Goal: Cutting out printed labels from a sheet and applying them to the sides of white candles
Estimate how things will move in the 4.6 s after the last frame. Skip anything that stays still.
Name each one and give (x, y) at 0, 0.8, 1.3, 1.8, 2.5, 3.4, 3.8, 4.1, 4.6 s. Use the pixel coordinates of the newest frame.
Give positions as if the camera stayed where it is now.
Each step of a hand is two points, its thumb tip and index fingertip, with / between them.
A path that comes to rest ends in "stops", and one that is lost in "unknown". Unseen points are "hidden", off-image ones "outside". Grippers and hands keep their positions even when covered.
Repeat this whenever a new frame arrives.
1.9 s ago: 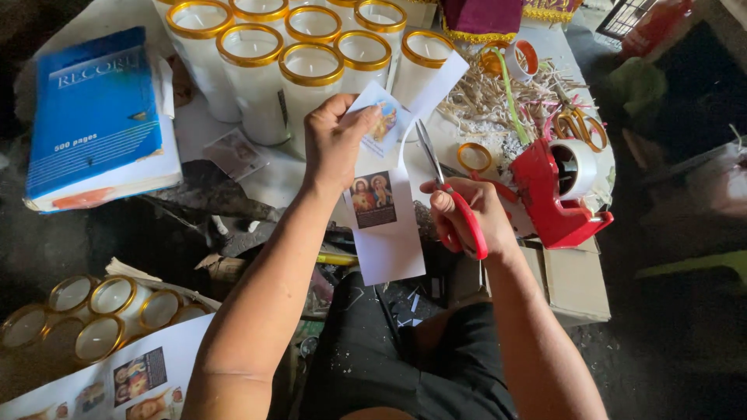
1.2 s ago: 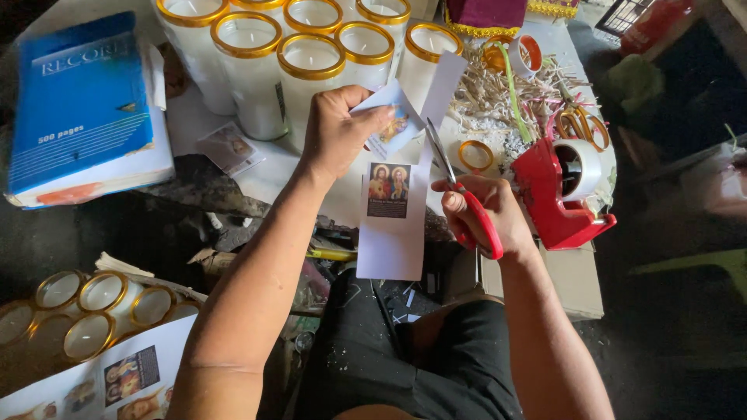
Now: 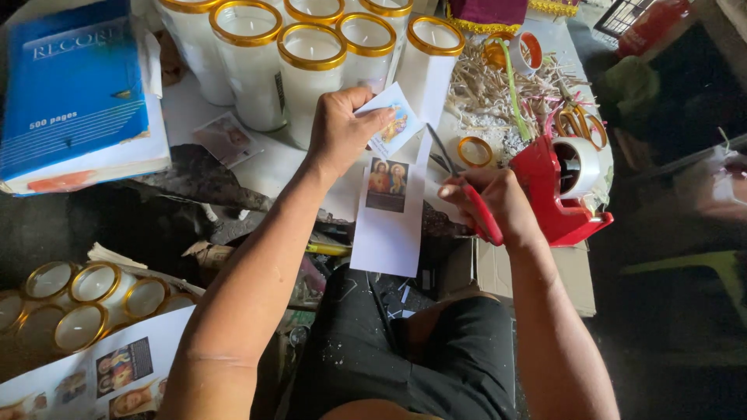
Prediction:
red-handled scissors: (462, 187) (451, 193) (450, 195) (450, 196) (450, 190) (443, 203) (457, 224) (467, 242) (459, 220)
light blue picture label: (392, 121) (381, 141) (379, 141) (375, 139) (373, 144) (237, 146) (190, 134) stops
dark label with two holy figures: (388, 184) (389, 188) (388, 188) (387, 186) (386, 187) (386, 185) (381, 202) (391, 216) (383, 247)
white paper strip: (386, 238) (388, 239) (388, 240) (387, 239) (388, 240) (386, 239) (406, 256) (423, 271) (438, 270)
left hand: (389, 112)/(384, 118) (372, 133)/(366, 139) (372, 133)/(367, 140) (368, 131)/(363, 136) (368, 138)/(363, 143) (251, 142)/(227, 112) (381, 254)/(382, 264) (399, 272)/(403, 277) (375, 250)/(375, 254)
right hand: (434, 193)/(445, 200) (430, 211)/(445, 220) (431, 210)/(445, 222) (433, 211)/(446, 225) (426, 198)/(442, 210) (421, 215)/(452, 212) (439, 224)/(447, 215) (436, 257)/(458, 230) (446, 242)/(447, 206)

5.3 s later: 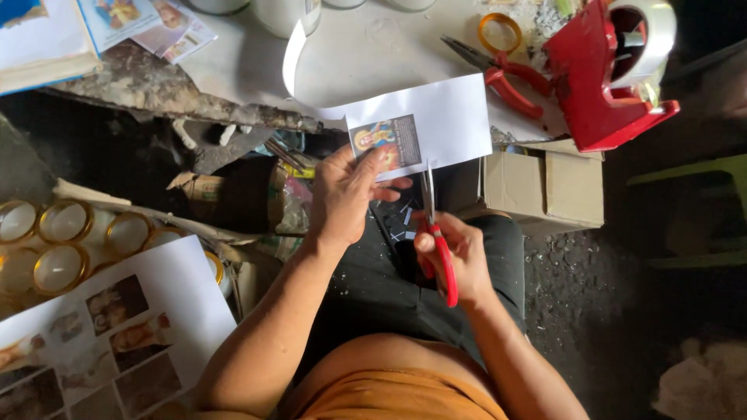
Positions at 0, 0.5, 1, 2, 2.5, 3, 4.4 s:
red-handled scissors: (434, 231) (435, 223) (434, 222) (438, 216) (434, 223) (424, 215) (436, 207)
dark label with two holy figures: (385, 145) (388, 151) (389, 152) (396, 174) (378, 137) (401, 140) (416, 143)
white paper strip: (452, 120) (454, 126) (457, 128) (463, 151) (421, 69) (379, 72) (385, 76)
left hand: (387, 146)/(391, 147) (387, 153)/(392, 153) (388, 157)/(395, 158) (396, 172)/(405, 179) (365, 133)/(368, 151) (408, 156)/(388, 151) (425, 152)/(405, 151)
right hand: (413, 235)/(413, 229) (413, 232)/(413, 219) (411, 234)/(413, 223) (407, 220)/(408, 213) (414, 229)/(410, 219) (406, 220)/(399, 209) (414, 211)/(412, 207)

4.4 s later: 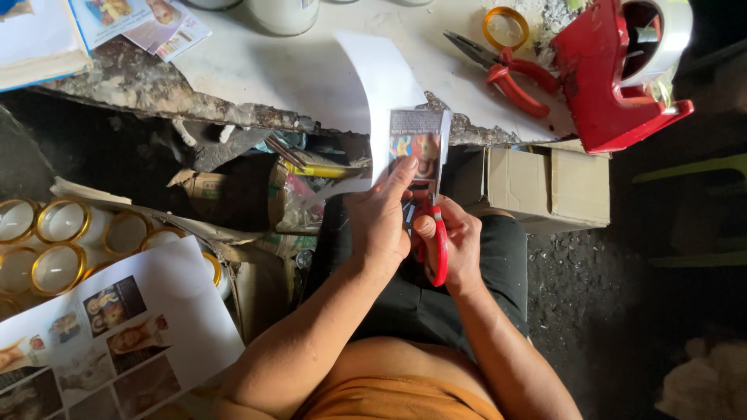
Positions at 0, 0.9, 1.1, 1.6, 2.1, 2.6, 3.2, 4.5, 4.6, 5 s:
red-handled scissors: (434, 212) (442, 204) (459, 206) (417, 200) (409, 212) (411, 226) (415, 210) (443, 164) (456, 136) (471, 85)
dark label with two holy figures: (414, 146) (418, 154) (394, 153) (332, 155) (322, 137) (332, 128) (351, 133) (396, 97) (409, 68) (433, 31)
white paper strip: (383, 77) (400, 84) (410, 80) (409, 138) (402, 150) (388, 136) (405, 162) (420, 147) (426, 133) (423, 117)
left hand: (424, 156)/(403, 154) (428, 158)/(411, 157) (409, 163)/(393, 192) (348, 162)/(336, 168) (348, 146)/(339, 143) (348, 150)/(347, 160) (360, 152)/(355, 159) (419, 68)/(404, 80) (434, 34)/(416, 51) outside/(413, 29)
right hand: (412, 217)/(410, 212) (421, 212)/(420, 221) (439, 211)/(433, 200) (392, 206)/(401, 226) (385, 215)/(393, 238) (395, 236)/(382, 227) (398, 225)/(390, 217) (418, 167)/(416, 180) (424, 137)/(426, 162) (447, 82)/(447, 122)

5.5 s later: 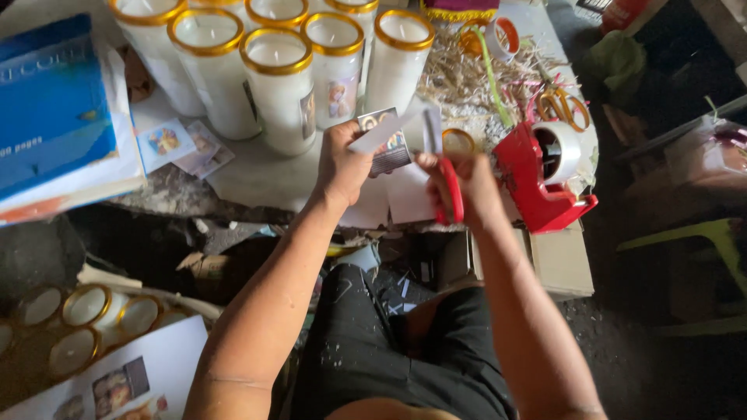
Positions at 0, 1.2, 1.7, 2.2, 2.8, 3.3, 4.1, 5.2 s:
red-handled scissors: (446, 175) (447, 157) stops
dark label with two holy figures: (385, 142) (372, 299) (379, 298) (372, 299) (375, 310) (375, 307) (413, 267) (348, 329)
white candle with gold rim: (397, 64) (397, 64) (397, 68) (355, 124) (329, 150) (342, 144) (343, 323) (347, 319)
left hand: (394, 134)/(390, 145) (355, 240)/(345, 221) (427, 76)/(403, 36) (377, 122)/(332, 87) (334, 180)/(311, 138) (379, 196)/(304, 118) (349, 348)/(335, 302) (345, 353)/(343, 325)
right hand: (412, 158)/(426, 184) (379, 283)/(380, 285) (383, 283)/(389, 293) (379, 287)/(377, 287) (381, 299)/(379, 294) (380, 297)/(379, 292) (425, 269)/(429, 270) (357, 334)/(353, 309)

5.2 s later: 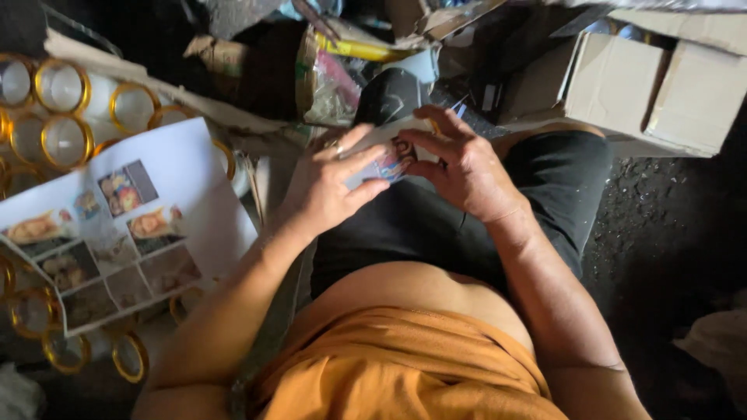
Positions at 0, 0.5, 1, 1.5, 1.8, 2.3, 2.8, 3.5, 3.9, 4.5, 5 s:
dark label with two holy figures: (391, 160) (385, 167) (393, 163) (385, 166) (398, 156) (398, 164) (404, 169) (394, 157) (386, 150) (394, 152) (393, 161)
white candle with gold rim: (391, 146) (396, 161) (400, 158) (398, 153) (402, 147) (402, 151) (400, 151) (397, 148) (390, 141) (396, 142) (399, 153)
left hand: (383, 188)/(385, 153) (385, 184)/(384, 151) (388, 183)/(387, 148) (380, 179)/(385, 148) (393, 179)/(393, 145) (394, 186)/(398, 153) (396, 186)/(400, 158) (389, 179)/(388, 147) (385, 175)/(378, 138) (388, 173)/(387, 143) (388, 178)/(387, 149)
right hand: (402, 169)/(402, 135) outside outside outside (670, 56)/(669, 71) (509, 117)/(532, 108) (431, 157)/(440, 154) (424, 178)/(438, 172) (445, 132)/(461, 119) (410, 174)/(427, 115) outside

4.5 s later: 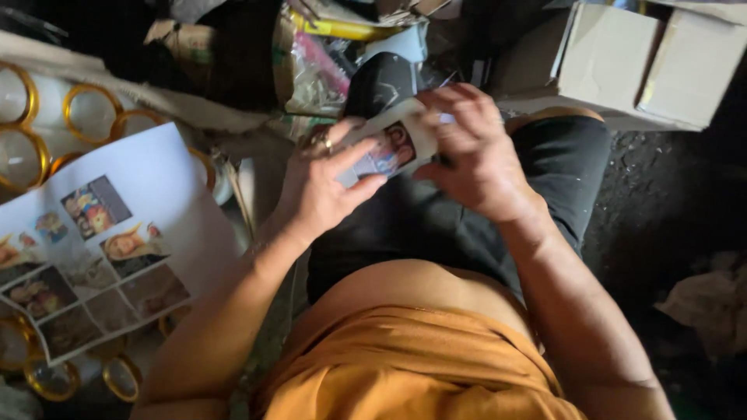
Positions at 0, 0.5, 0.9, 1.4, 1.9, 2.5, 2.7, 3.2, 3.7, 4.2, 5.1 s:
dark label with two holy figures: (385, 152) (399, 165) (402, 169) (403, 165) (408, 165) (412, 177) (419, 174) (387, 174) (377, 182) (370, 169) (370, 169)
white candle with gold rim: (388, 142) (396, 155) (398, 159) (396, 156) (401, 156) (400, 168) (411, 167) (384, 159) (381, 164) stops
piece of clear tape: hidden hidden hidden outside outside (665, 85) (572, 107) (406, 146) (387, 155) (379, 169) (364, 168)
left hand: (380, 174)/(377, 143) (381, 180)/(378, 151) (384, 184)/(382, 152) (383, 181)/(380, 151) (386, 179)/(382, 151) (388, 157)/(380, 150) (394, 160)/(395, 156) (416, 200)/(403, 148) (405, 199)/(390, 153) (363, 148)/(368, 150) (336, 143)/(343, 144)
right hand: (404, 174)/(419, 112) outside outside outside outside outside outside (418, 133)/(448, 117) (385, 152)/(407, 139) (388, 182)/(401, 175) (371, 191)/(393, 188)

